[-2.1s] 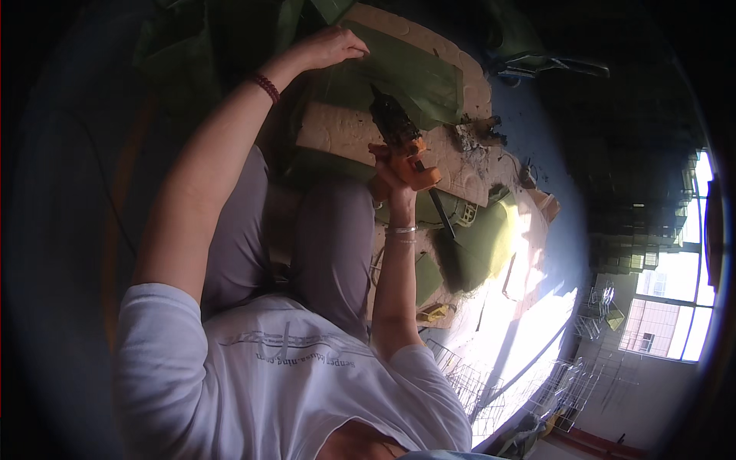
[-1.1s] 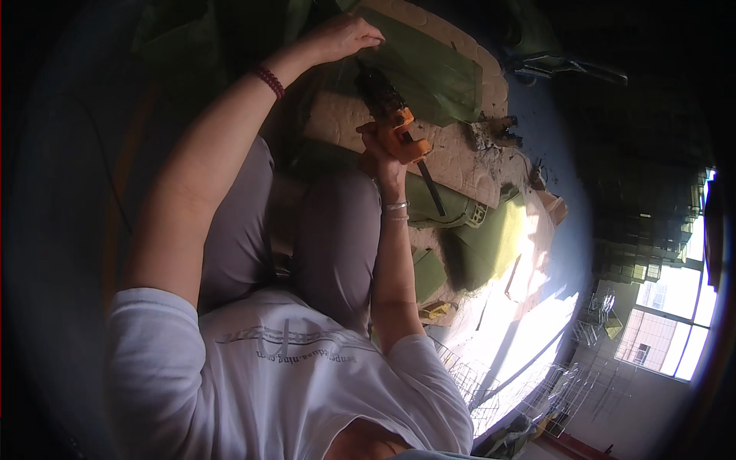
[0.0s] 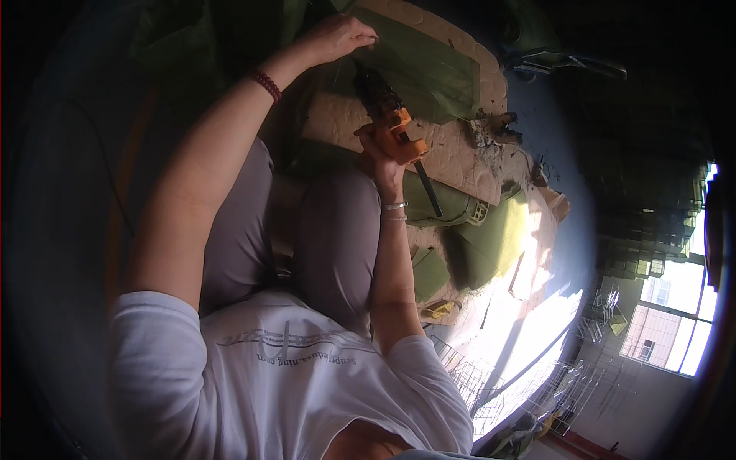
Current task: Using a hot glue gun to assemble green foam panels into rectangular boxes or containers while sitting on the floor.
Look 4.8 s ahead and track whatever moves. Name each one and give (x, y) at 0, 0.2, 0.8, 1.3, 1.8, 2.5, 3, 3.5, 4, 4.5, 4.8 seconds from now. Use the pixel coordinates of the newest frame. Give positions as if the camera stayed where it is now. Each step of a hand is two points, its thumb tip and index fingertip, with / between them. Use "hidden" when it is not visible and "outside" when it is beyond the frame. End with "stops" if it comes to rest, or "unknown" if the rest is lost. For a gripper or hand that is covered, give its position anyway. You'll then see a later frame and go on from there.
orange hot glue gun: (389, 120) (391, 120) (390, 119) (397, 124) (404, 127) (411, 132) (420, 137) (427, 142) (429, 145) (422, 140) (415, 138)
right hand: (363, 138)/(366, 134) (365, 139)/(366, 134) (363, 138)/(366, 133) (371, 138)/(371, 134) (375, 142)/(377, 139) (381, 145)/(385, 140) (389, 147)/(393, 143) (396, 148)/(396, 148) (398, 151)/(401, 149) (393, 148)/(392, 147) (387, 147)/(387, 146)

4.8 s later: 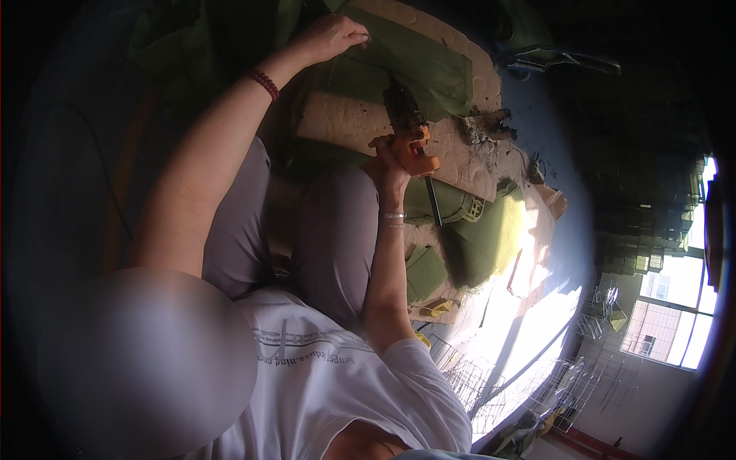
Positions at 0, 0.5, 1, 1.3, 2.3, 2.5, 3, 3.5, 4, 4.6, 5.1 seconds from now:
orange hot glue gun: (409, 135) (405, 130) (396, 126) (384, 120) (454, 181) (476, 171) (485, 159) (478, 142) (481, 148) (478, 141) (482, 137)
left hand: (365, 38)/(366, 38) (366, 39)/(366, 38) (363, 40)/(365, 40) (363, 40)/(363, 40) (353, 46)/(355, 44) (351, 49)/(357, 46) (346, 57)/(358, 53) stops
right hand: (382, 144)/(382, 143) (378, 143)/(383, 137) (367, 140)/(372, 136) (357, 138)/(359, 136) (437, 170)/(435, 160) (467, 157)/(461, 150) (485, 148)/(477, 138) (486, 139)/(464, 126) (463, 140)/(449, 145) (463, 131)/(462, 132) (479, 130)/(456, 128)

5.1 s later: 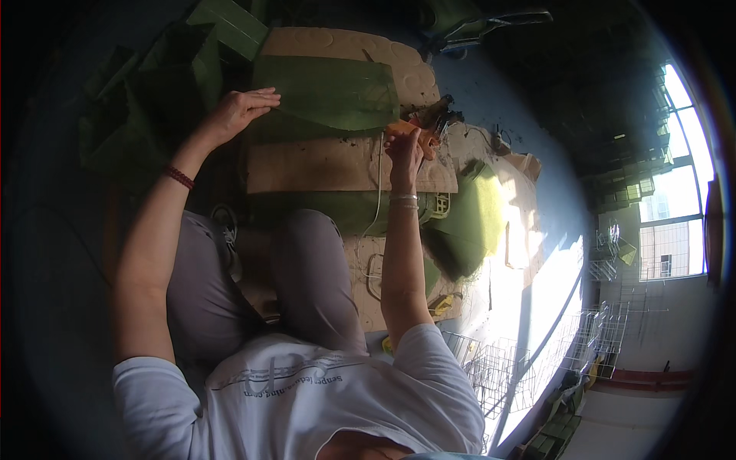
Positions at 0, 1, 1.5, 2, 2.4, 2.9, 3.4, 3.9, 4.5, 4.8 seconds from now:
right hand: (419, 130)/(397, 135) (356, 118)/(356, 126) (350, 120)/(350, 126) (349, 119)/(349, 121) (353, 118)/(353, 123) (350, 119)/(350, 122) (349, 119)/(349, 121) (346, 123)/(347, 128) (381, 143)/(369, 146) (342, 131)/(336, 131)

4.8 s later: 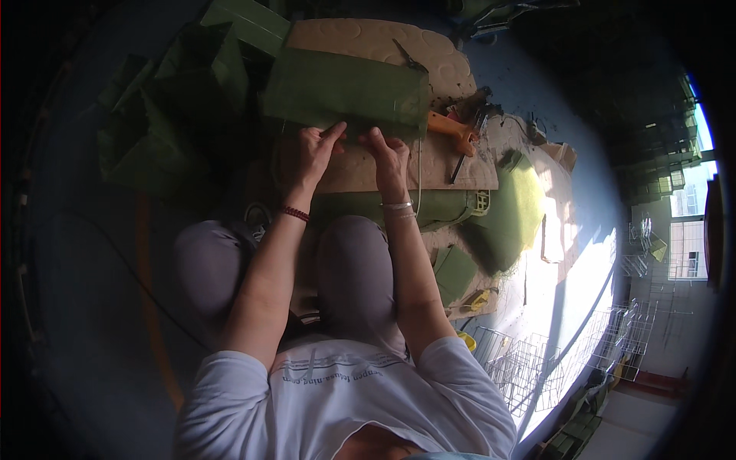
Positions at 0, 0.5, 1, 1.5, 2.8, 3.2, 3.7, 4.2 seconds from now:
left hand: (345, 123)/(343, 139) (361, 126)/(354, 144) (365, 128)/(357, 144) (371, 129)/(363, 144) (339, 119)/(334, 150) (335, 128)/(329, 158) (324, 119)/(324, 150) (316, 125)/(309, 155)
right hand: (376, 131)/(370, 130) (369, 127)/(366, 132) (381, 128)/(379, 138) (395, 128)/(391, 137) (368, 96)/(384, 77) unknown

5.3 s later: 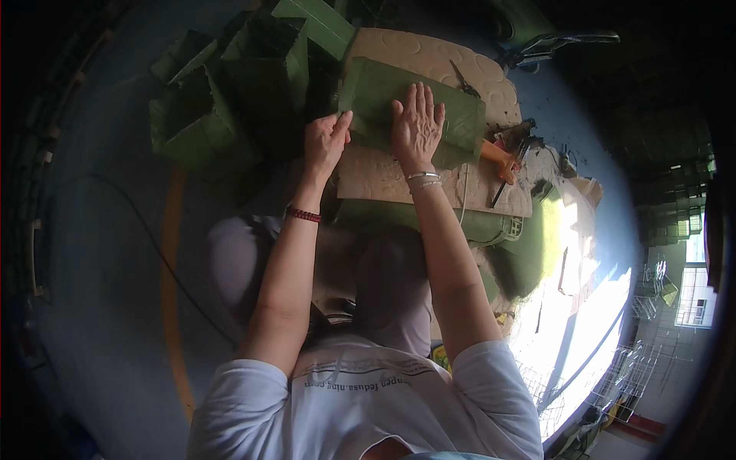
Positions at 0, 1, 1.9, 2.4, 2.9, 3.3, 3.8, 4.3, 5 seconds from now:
left hand: (352, 112)/(346, 138) (345, 118)/(339, 120) (351, 127)/(345, 144) (351, 125)/(342, 135) (347, 127)/(339, 138) (345, 127)/(342, 135) (342, 128)/(341, 135) (337, 119)/(340, 124) (344, 118)/(347, 123)

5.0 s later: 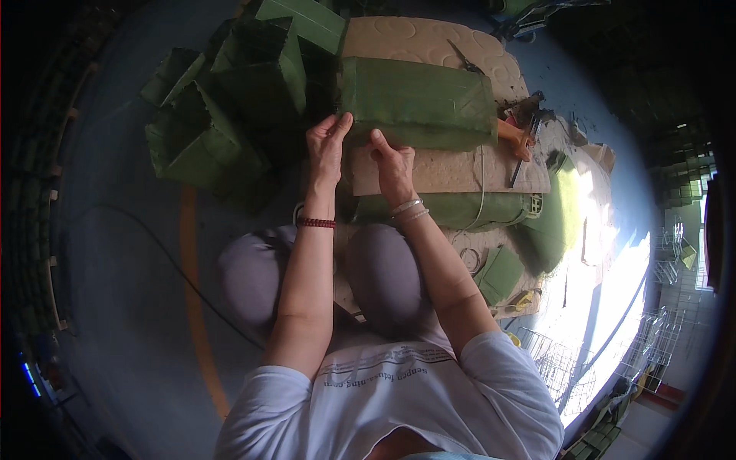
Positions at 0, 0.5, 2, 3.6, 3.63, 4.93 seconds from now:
left hand: (350, 114)/(354, 119) (351, 116)/(354, 122) (350, 116)/(353, 123) (381, 130)/(385, 142) (378, 132)/(381, 142) (381, 137)/(386, 152)
right hand: (368, 135)/(371, 135) (364, 131)/(364, 130) (406, 106)/(400, 108) (370, 155)/(352, 83) (366, 153)/(348, 81) (374, 132)/(384, 83)

